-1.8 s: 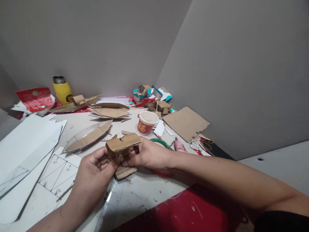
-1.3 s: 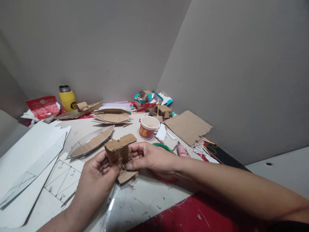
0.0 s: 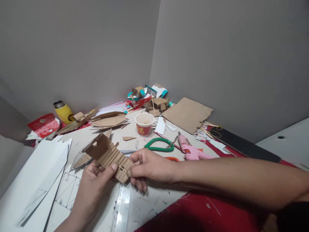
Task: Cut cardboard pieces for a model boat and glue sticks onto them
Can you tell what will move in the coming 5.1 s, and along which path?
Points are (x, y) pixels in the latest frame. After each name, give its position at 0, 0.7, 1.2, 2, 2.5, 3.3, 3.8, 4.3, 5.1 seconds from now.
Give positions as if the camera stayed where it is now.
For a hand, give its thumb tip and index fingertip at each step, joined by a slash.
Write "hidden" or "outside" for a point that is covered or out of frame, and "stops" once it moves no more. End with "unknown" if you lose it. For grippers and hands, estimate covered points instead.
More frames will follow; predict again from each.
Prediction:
curved corrugated cardboard piece: (109, 157) (109, 157) (109, 153) (111, 148) (114, 150) (115, 151) (113, 155) (119, 153) (123, 152)
pink hot glue gun: (192, 151) (192, 151) (192, 151) (192, 151) (192, 151) (192, 151) (185, 157) (173, 166) (142, 176)
left hand: (119, 162)/(117, 163) (119, 164)/(112, 162) (116, 161)/(111, 167) (117, 160)/(110, 160) (118, 161)/(114, 159) (119, 161)/(113, 155) (118, 163)/(116, 158) stops
right hand: (129, 177)/(129, 178) (128, 177)/(127, 177) (127, 173)/(125, 174) (159, 182)/(163, 189) (169, 204)/(170, 209) (202, 152)/(208, 153) unknown

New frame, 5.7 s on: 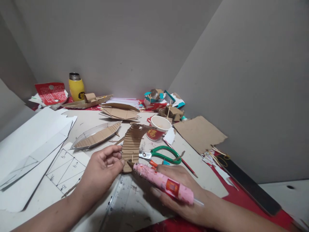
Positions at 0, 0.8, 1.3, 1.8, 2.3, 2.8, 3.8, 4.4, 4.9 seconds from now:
curved corrugated cardboard piece: (132, 146) (132, 147) (129, 144) (129, 143) (129, 142) (127, 141) (139, 151) (139, 153) (141, 153)
pink hot glue gun: (165, 183) (166, 185) (173, 185) (171, 177) (177, 182) (176, 187) (184, 200) stops
left hand: (128, 160)/(125, 150) (127, 162)/(125, 152) (126, 158)/(123, 148) (126, 157)/(122, 147) (125, 154)/(121, 147) (123, 152)/(120, 145) (136, 165)/(133, 153) (138, 170)/(130, 151) (143, 177)/(135, 154)
right hand: (154, 188)/(156, 191) (154, 189)/(154, 191) (159, 190)/(149, 184) (159, 182)/(158, 184) (164, 185)/(155, 180) (187, 195)/(177, 179) (141, 170)/(135, 160) (139, 170)/(133, 162) (144, 172)/(134, 166)

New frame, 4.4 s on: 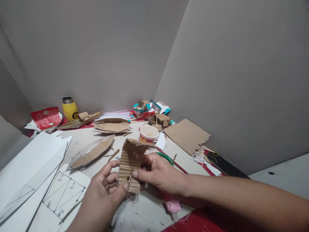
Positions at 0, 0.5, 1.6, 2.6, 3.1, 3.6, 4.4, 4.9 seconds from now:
curved corrugated cardboard piece: (131, 164) (132, 164) (134, 170) (121, 150) (120, 151) (121, 154) (124, 157) (119, 152)
short thin wooden stick: hidden hidden hidden hidden hidden hidden (126, 180) (126, 173)
left hand: (132, 181)/(124, 164) (136, 188)/(129, 166) (134, 189)/(131, 170) (122, 169)/(119, 162) (122, 170)/(118, 163) (122, 171)/(118, 162) (125, 176)/(121, 165) (122, 170)/(117, 162)
right hand: (130, 181)/(126, 174) (134, 182)/(128, 178) (135, 179)/(129, 170) (150, 228)/outside unknown

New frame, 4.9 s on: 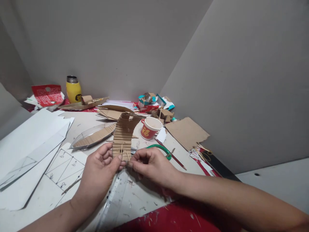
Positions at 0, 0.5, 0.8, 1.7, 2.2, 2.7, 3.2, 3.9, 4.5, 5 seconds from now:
curved corrugated cardboard piece: (124, 137) (126, 141) (128, 140) (130, 141) (129, 144) (126, 143) (123, 141) (127, 145) (128, 145) (129, 147)
left hand: (126, 153)/(120, 146) (127, 157)/(123, 151) (129, 158)/(126, 152) (130, 160)/(126, 159) (130, 158)/(125, 162) (128, 155)/(124, 158) (126, 152)/(121, 156) (129, 156)/(126, 153) (131, 157)/(128, 153) (131, 159)/(129, 153)
right hand: (128, 164)/(133, 171) (140, 164)/(139, 167) (139, 162)/(134, 164) (140, 164)/(134, 166) (141, 166)/(133, 165) (146, 161)/(140, 166) (134, 160)/(133, 156) (132, 161)/(135, 157) (134, 164)/(137, 160) (134, 163)/(134, 162)

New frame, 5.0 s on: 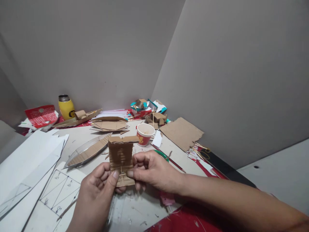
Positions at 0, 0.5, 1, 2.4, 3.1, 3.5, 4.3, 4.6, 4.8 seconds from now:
curved corrugated cardboard piece: (121, 160) (120, 160) (120, 159) (133, 161) (133, 170) (131, 171) (131, 166) stops
short thin wooden stick: (123, 175) (122, 172) (122, 174) (135, 178) (137, 185) stops
left hand: (123, 173)/(122, 166) (121, 171)/(121, 164) (123, 170)/(123, 164) (133, 178)/(123, 167) (140, 186)/(129, 180) (138, 186)/(128, 179) (136, 182)/(129, 177) (136, 184)/(126, 179) (136, 185)/(127, 181)
right hand: (125, 177)/(127, 175) (124, 176)/(126, 176) (124, 178)/(124, 175) (144, 182)/(145, 180) (145, 189)/(146, 187) (145, 189)/(147, 189) (146, 186)/(141, 185) (147, 186)/(144, 185) (147, 188)/(141, 186)

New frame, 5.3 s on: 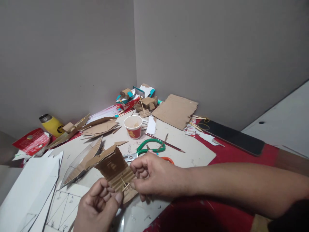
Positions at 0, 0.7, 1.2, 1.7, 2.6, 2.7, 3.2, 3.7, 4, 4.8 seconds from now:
curved corrugated cardboard piece: (118, 174) (121, 179) (123, 176) (121, 176) (119, 171) (118, 171) (116, 176) (117, 175) (119, 181) (114, 175)
left hand: (124, 189)/(117, 186) (129, 195)/(122, 188) (126, 192)/(119, 189) (125, 196)/(120, 192) (127, 190)/(127, 181) (127, 189)/(127, 181) (125, 190)/(123, 184) (127, 192)/(123, 188) (130, 195)/(124, 184) (123, 188)/(121, 177)
right hand: (137, 188)/(133, 188) (136, 198)/(130, 197) (131, 191)/(129, 191) unknown

